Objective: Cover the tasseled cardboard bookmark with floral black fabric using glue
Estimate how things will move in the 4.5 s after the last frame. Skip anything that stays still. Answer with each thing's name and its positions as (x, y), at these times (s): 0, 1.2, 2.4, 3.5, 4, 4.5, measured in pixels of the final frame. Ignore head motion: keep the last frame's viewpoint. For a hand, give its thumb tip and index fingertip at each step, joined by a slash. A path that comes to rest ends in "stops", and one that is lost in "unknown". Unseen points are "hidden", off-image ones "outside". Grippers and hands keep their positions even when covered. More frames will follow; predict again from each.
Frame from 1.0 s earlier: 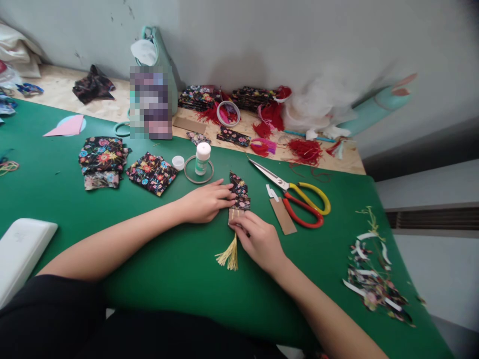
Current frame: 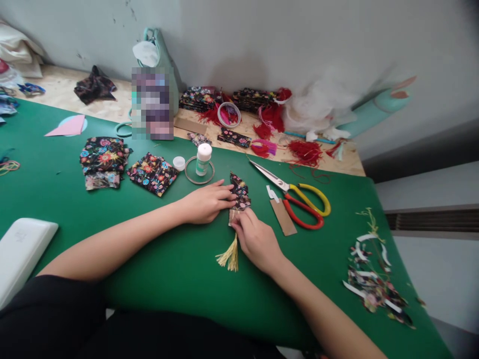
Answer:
left hand: (219, 207)/(235, 206) (219, 206)/(236, 206) (220, 206)/(236, 206) (220, 206)/(236, 206) (220, 205)/(237, 205) (225, 208)/(246, 203)
right hand: (234, 221)/(234, 225) (237, 222)/(235, 227) (239, 221)/(234, 222) (237, 213)/(236, 215) (277, 190)/(271, 185) (246, 206)/(243, 205)

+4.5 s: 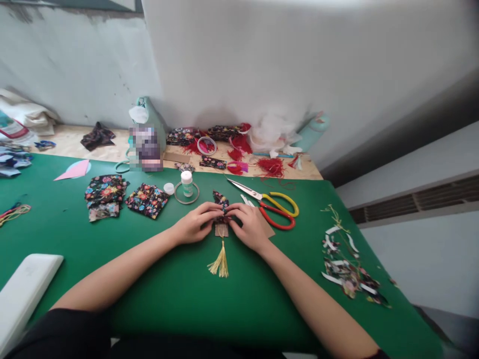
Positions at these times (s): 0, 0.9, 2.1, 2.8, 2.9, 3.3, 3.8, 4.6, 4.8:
brown cardboard strip: (265, 224) (265, 224) (255, 217) (257, 230) (254, 237) (222, 219) (220, 222) (215, 229) (216, 225)
left hand: (210, 221)/(225, 213) (219, 231)/(219, 232) (217, 238)/(228, 222) (216, 238)/(225, 224) (216, 239)/(223, 228) (217, 231)/(224, 205) (215, 227)/(224, 209) (211, 223)/(224, 211) (210, 223)/(224, 213)
right hand: (229, 217)/(226, 217) (227, 231)/(226, 232) (257, 228)/(257, 221) (270, 235)/(265, 231) (265, 237)/(262, 237) (230, 224)/(225, 221) (229, 228)/(223, 224) (220, 233)/(219, 233) (222, 230)/(219, 227)

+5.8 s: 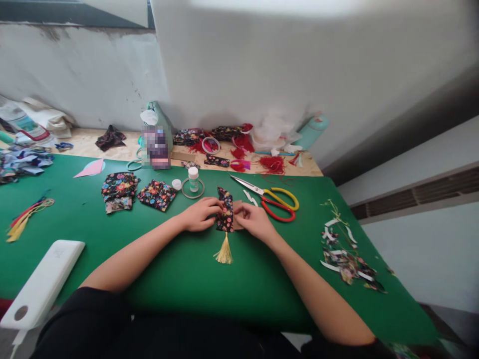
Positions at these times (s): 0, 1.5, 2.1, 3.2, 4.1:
brown cardboard strip: (238, 215) (247, 203) stops
left hand: (214, 219)/(225, 218) (212, 234)/(231, 222) (214, 231)/(230, 221) (212, 233)/(231, 222) (212, 239)/(230, 223)
right hand: (235, 216)/(234, 215) (234, 222)/(233, 224) (235, 223)/(234, 227) (235, 226)/(232, 229) (259, 208)/(252, 200)

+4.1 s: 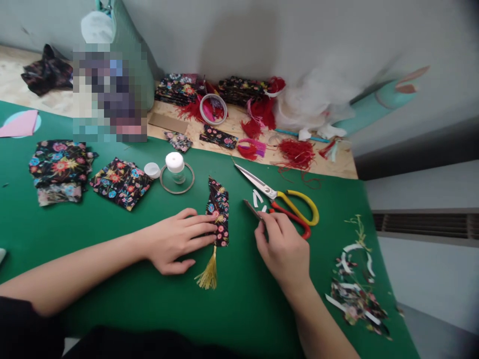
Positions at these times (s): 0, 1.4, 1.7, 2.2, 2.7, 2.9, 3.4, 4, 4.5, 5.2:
floral black fabric bookmark with yellow tassel: (219, 213) (216, 213) (218, 215) (215, 216) (218, 220) (218, 220) (210, 223) (207, 230) (223, 254) (222, 256)
brown cardboard strip: (252, 210) (230, 223) (237, 223) (225, 223) (238, 226) (241, 226) (258, 217) (254, 215) (240, 236) (236, 234)
left hand: (192, 262)/(220, 240) (193, 255)/(215, 239) (194, 254)/(214, 240) (195, 248)/(212, 241) (194, 245)/(214, 242) (196, 239)/(219, 235) (202, 232)/(222, 217) (210, 254)/(216, 231) (216, 277)/(228, 247) (212, 276)/(227, 249)
right hand: (265, 224)/(258, 211) (229, 227)/(234, 209) (235, 226)/(240, 208) (223, 227)/(227, 209) (232, 230)/(238, 211) (238, 229)/(243, 210) (259, 220)/(264, 202) (254, 219)/(259, 199) (240, 236)/(231, 210) (233, 231)/(231, 213)

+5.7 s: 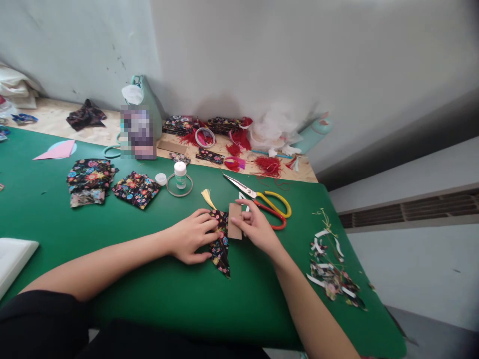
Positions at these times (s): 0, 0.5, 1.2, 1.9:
right hand: (231, 218)/(233, 204) (228, 224)/(229, 213) (225, 224)/(224, 211) (233, 224)/(232, 213)

